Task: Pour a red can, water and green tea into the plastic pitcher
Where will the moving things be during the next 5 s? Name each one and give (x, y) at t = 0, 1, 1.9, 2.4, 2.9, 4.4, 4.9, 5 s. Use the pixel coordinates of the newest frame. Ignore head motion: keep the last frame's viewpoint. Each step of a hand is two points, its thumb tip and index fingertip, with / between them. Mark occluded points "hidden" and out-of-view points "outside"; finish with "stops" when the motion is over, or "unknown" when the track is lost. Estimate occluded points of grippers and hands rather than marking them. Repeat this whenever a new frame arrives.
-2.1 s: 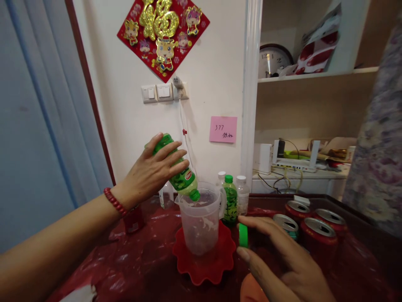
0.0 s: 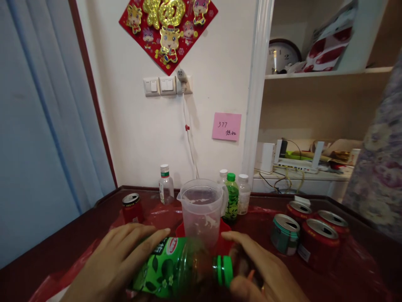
green tea bottle with bright green label: (176, 267) (160, 190) (172, 191) stops
green tea bottle with dark patterned label: (231, 200) (231, 200) (231, 200) (229, 198) (250, 205) hidden hidden hidden
green bottle cap: hidden (153, 169) (172, 172) stops
green bottle cap: (231, 177) (231, 177) (231, 177) (230, 175) (261, 180) hidden hidden hidden
left hand: (150, 276)/(169, 234) (170, 198)/(164, 189) (176, 199)/(166, 189) (164, 190)/(155, 184) (178, 220)/(174, 201) unknown

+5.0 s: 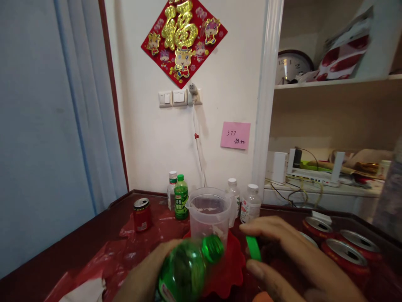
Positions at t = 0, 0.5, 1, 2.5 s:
green tea bottle with dark patterned label: hidden (171, 192) (167, 182) (180, 176)

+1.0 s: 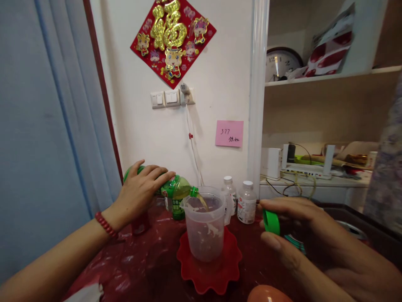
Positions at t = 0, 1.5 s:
green tea bottle with dark patterned label: (162, 184) (176, 177)
left hand: (156, 184)/(175, 175) (171, 177)/(189, 173)

